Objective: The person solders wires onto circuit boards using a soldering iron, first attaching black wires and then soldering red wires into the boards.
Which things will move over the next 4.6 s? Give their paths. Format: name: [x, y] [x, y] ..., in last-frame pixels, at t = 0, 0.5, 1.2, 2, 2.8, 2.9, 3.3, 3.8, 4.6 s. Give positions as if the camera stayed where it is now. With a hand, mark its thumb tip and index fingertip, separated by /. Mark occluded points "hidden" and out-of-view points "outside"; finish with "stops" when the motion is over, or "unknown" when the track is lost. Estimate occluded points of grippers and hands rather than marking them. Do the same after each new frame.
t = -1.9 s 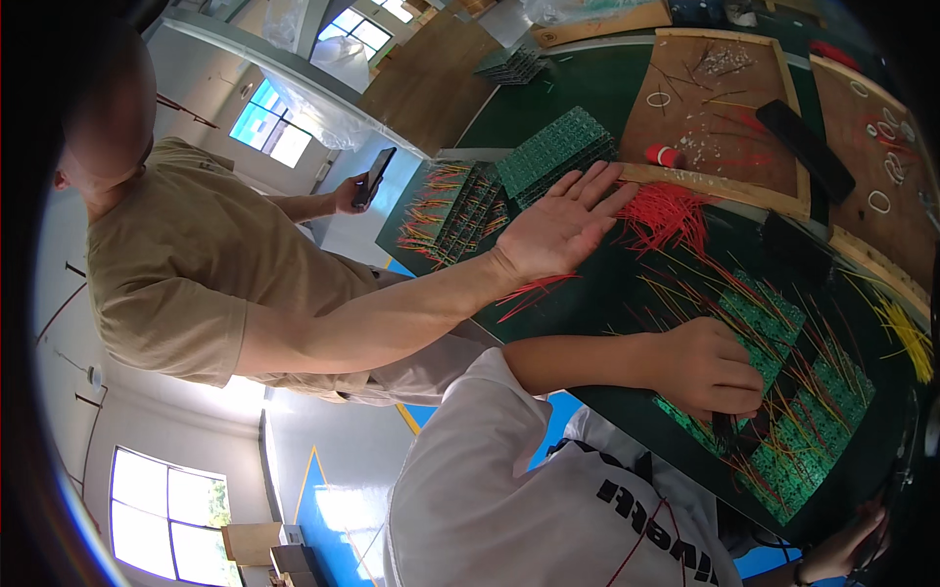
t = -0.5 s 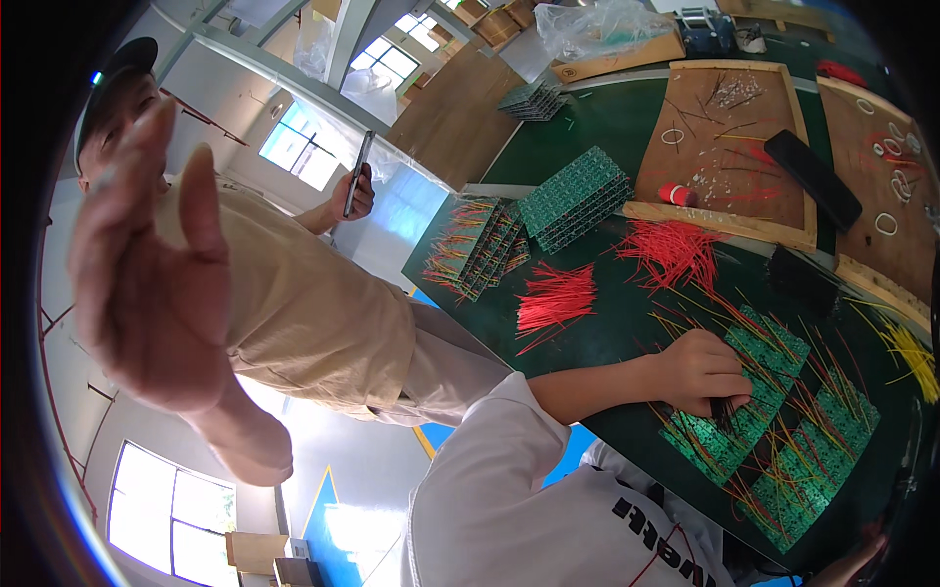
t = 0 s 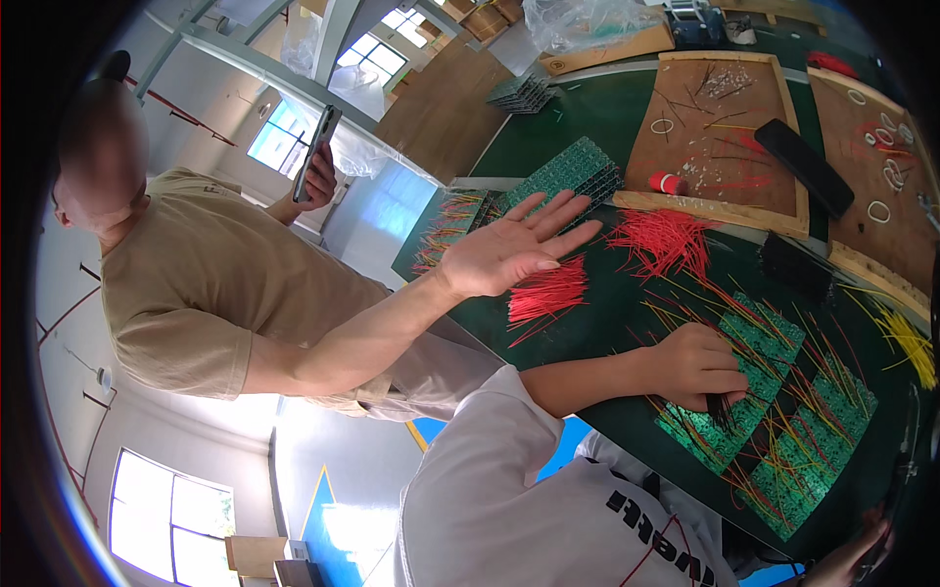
soldering iron with solder feed tube: [891, 492] hidden [901, 488] [897, 495] [893, 497] [894, 497] [885, 506] [864, 534] [856, 534]
bundle of black wires: [718, 406] [718, 412] [720, 412] [716, 383] [803, 430] [814, 428] [813, 441] stops
left hand: [741, 394]/[743, 384] [740, 398]/[744, 386] [741, 393]/[750, 388] [747, 398]/[754, 386] [822, 429]/[829, 423] stops

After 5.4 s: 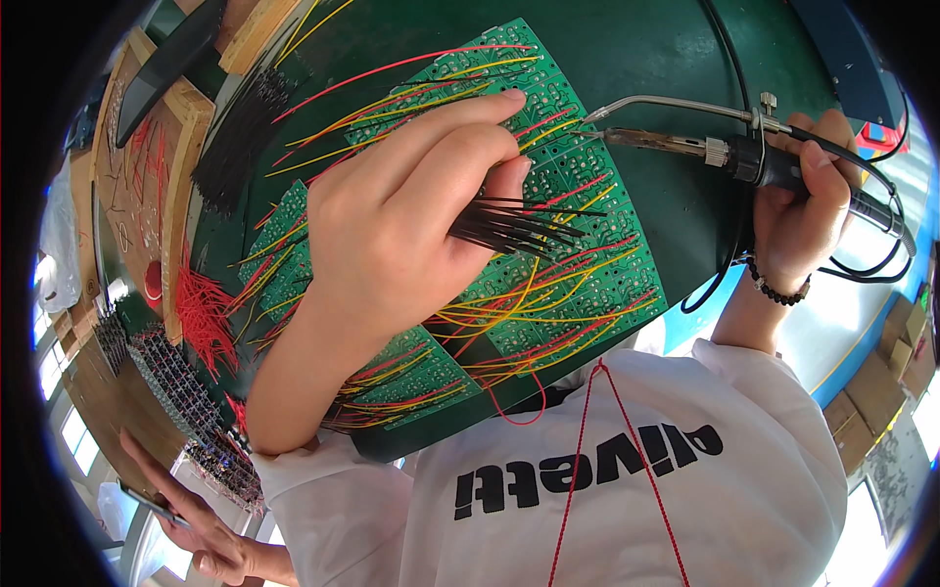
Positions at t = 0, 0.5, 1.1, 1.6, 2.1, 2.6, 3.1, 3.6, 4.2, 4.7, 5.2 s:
soldering iron with solder feed tube: [752, 160] [772, 153] [753, 159] [789, 134] [795, 138] [753, 155] [756, 156] [769, 153] [773, 135] [763, 119] [761, 114]
bundle of black wires: hidden hidden hidden [490, 217] [494, 216] [494, 216] [493, 217] [469, 201] [434, 179] [179, 321] [487, 229]
right hand: [813, 138]/[811, 168] [832, 149]/[824, 168] [815, 138]/[811, 167] [834, 133]/[822, 157] [838, 133]/[834, 170] [803, 126]/[811, 161] [810, 130]/[814, 164] [824, 138]/[818, 156] [822, 122]/[816, 158] [813, 112]/[813, 145] [809, 117]/[798, 113]

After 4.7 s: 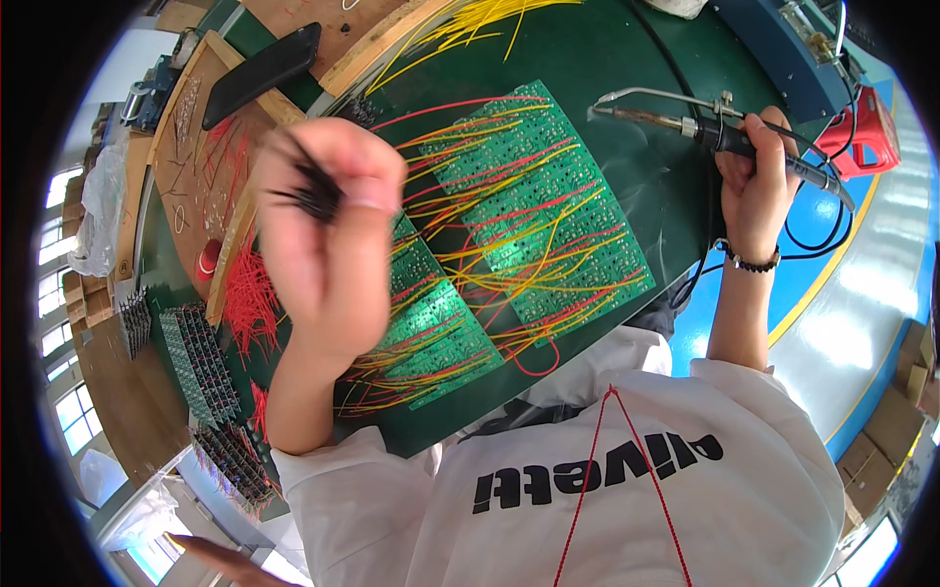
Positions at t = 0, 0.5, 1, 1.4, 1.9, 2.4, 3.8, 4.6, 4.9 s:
soldering iron with solder feed tube: [714, 135] [713, 131] [717, 126] [719, 127] [728, 120] [720, 119] [719, 120] [722, 117] [727, 145]
bundle of black wires: [316, 195] [514, 221] [501, 282] [539, 375] [306, 309] [280, 343] [410, 308] [499, 363] [472, 302]
left hand: [390, 183]/[373, 146] [512, 227]/[507, 210] [502, 250]/[501, 230] [509, 323]/[518, 315] [319, 299]/[331, 277] [291, 305]/[318, 285] [448, 276]/[441, 260] [475, 326]/[500, 316] [473, 281]/[467, 259]
right hand: [750, 118]/[756, 145] [748, 123]/[741, 123] [759, 116]/[759, 139] [762, 115]/[758, 137] [773, 115]/[758, 111] [765, 114]/[750, 120] [762, 111]/[744, 114] [769, 112]/[754, 120] [780, 132]/[755, 131]

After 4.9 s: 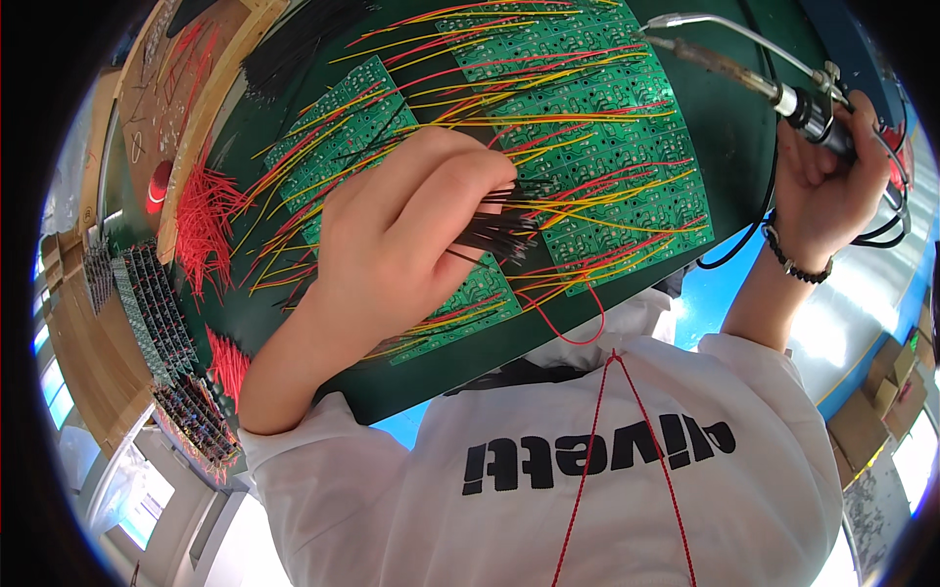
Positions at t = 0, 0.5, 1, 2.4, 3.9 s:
soldering iron with solder feed tube: [809, 116] [754, 159] [809, 181] [731, 189] [773, 174]
bundle of black wires: [492, 230] [475, 245] [488, 242] [493, 243] [211, 233]
left hand: [492, 202]/[493, 170] [483, 187]/[483, 170] [500, 191]/[497, 167] [492, 188]/[483, 175] [193, 231]/[238, 145]
right hand: [865, 126]/[843, 114] [814, 146]/[795, 139] [855, 177]/[835, 194] [787, 153]/[790, 172] [833, 168]/[823, 185]

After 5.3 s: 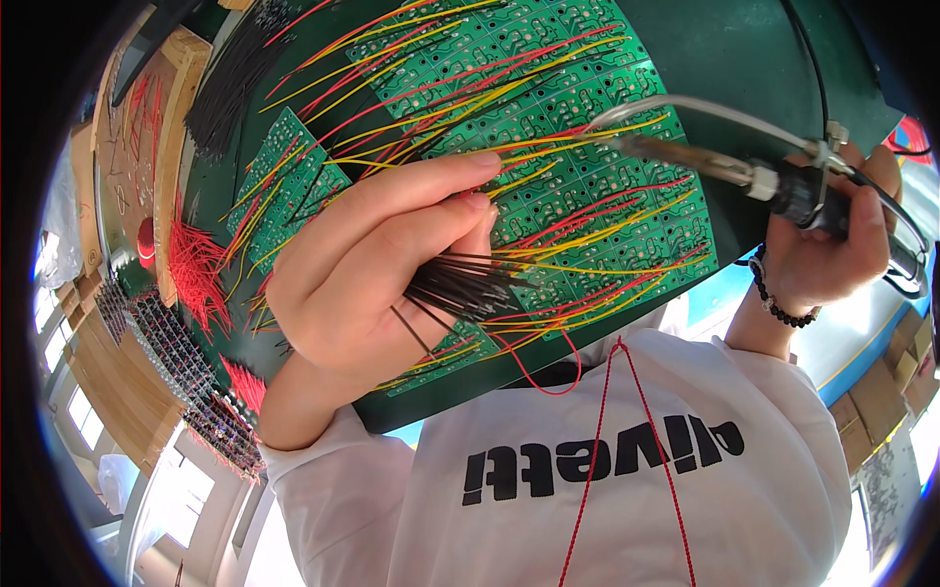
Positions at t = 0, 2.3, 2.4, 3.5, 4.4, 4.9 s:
soldering iron with solder feed tube: [796, 194] [794, 193] [795, 192] [804, 173] [825, 164] [795, 197]
bundle of black wires: [458, 285] [480, 261] [479, 256] [370, 297] [500, 263] [508, 256]
left hand: [469, 207]/[471, 194] [472, 207]/[464, 203] [474, 205]/[467, 203] [450, 230]/[418, 204] [499, 190]/[492, 181] [491, 179]/[491, 172]
right hand: [854, 172]/[838, 196] [844, 180]/[832, 164] [838, 182]/[830, 165] [873, 176]/[863, 191] [884, 168]/[868, 183] [847, 167]/[838, 170]

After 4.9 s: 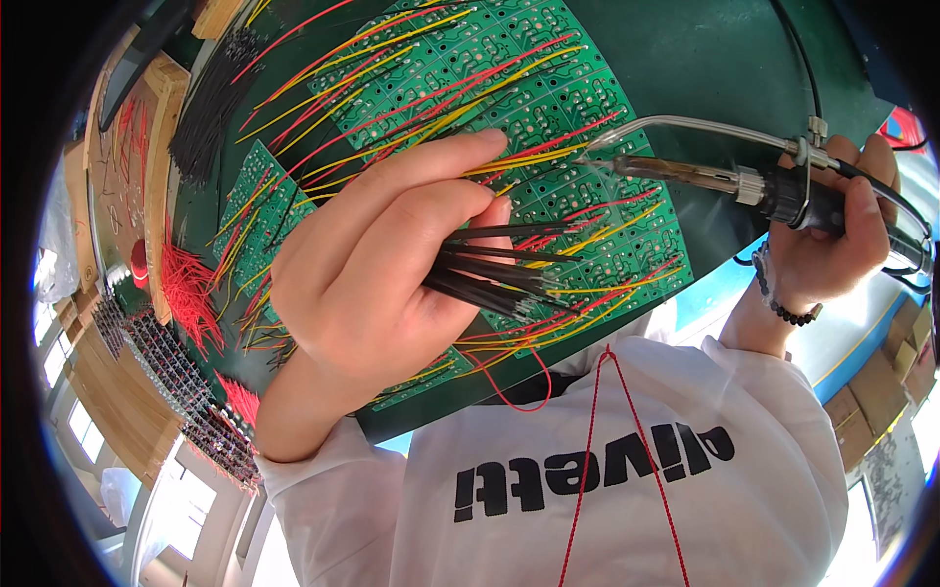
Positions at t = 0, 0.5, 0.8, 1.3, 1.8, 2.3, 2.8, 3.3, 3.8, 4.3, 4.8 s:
soldering iron with solder feed tube: [786, 195] [778, 190] [789, 191] [794, 182] [808, 165] [830, 155] [794, 147] [778, 160] [781, 168] [783, 168] [793, 162]
bundle of black wires: [485, 270] [481, 270] [476, 267] [477, 262] [409, 235] [125, 438] [504, 251] [515, 250] [524, 246] stops
left hand: [466, 192]/[464, 185] [469, 191]/[467, 184] [471, 193]/[467, 180] [472, 190]/[471, 182] [447, 170]/[444, 151] [141, 418]/[168, 252] [551, 165]/[563, 129] [540, 162]/[533, 151] [539, 159]/[529, 156] [541, 164]/[526, 162] [545, 165]/[528, 159]
right hand: [839, 162]/[831, 165] [852, 175]/[843, 186] [842, 170]/[836, 173] [843, 156]/[836, 152] [878, 163]/[861, 163] [889, 163]/[877, 175] [864, 155]/[856, 152] [854, 165]/[839, 142] [818, 157]/[851, 148] [860, 163]/[827, 154] [870, 154]/[850, 132]

